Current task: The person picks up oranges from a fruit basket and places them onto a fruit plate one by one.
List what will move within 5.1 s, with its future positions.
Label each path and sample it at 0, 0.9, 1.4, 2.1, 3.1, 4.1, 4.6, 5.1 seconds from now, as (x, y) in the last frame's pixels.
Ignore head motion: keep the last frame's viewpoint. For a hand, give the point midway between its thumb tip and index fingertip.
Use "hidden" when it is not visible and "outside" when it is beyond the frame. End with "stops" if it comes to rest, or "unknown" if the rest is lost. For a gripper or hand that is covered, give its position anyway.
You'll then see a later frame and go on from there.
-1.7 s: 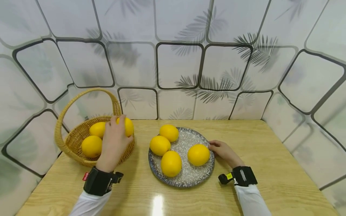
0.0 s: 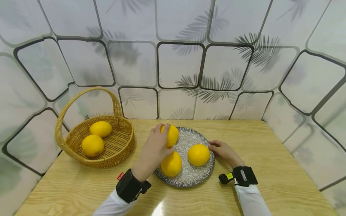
yellow-orange citrus fruit: (170, 136) (179, 139) (181, 143) stops
left hand: (172, 136) (182, 138) (185, 142) (186, 144) (186, 144) (186, 144) (186, 143) (181, 137)

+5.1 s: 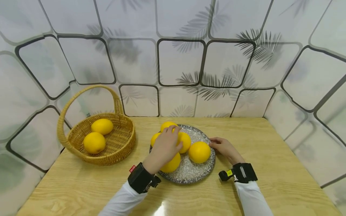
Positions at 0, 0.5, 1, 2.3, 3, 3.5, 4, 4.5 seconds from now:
left hand: (181, 135) (172, 132) (161, 129) (104, 133) (94, 137) (93, 137) (93, 137) (98, 139)

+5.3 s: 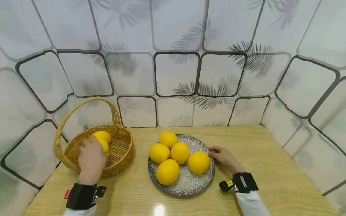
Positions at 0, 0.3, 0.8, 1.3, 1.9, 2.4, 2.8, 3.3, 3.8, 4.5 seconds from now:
yellow-orange citrus fruit: (98, 146) (105, 142) (127, 142) (154, 151) (178, 166) (188, 175) (189, 176) (190, 179) stops
left hand: (101, 147) (107, 142) (130, 140) (157, 149) (180, 165) (190, 174) (192, 177) (194, 181) (194, 182) (180, 166)

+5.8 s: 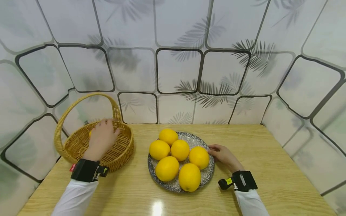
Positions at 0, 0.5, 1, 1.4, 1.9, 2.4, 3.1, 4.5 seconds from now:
yellow-orange citrus fruit: (99, 135) (101, 134) (101, 133) (102, 134) (101, 137) (102, 138) (103, 138) (113, 130)
left hand: (116, 125) (109, 129) (105, 131) (104, 132) (102, 135) (103, 137) (104, 137) (116, 129)

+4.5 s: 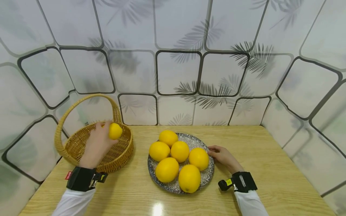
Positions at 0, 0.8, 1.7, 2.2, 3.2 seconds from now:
yellow-orange citrus fruit: (114, 131) (137, 125) (178, 127) (187, 132) (191, 141)
left hand: (116, 130) (139, 126) (179, 126) (189, 131) (191, 138)

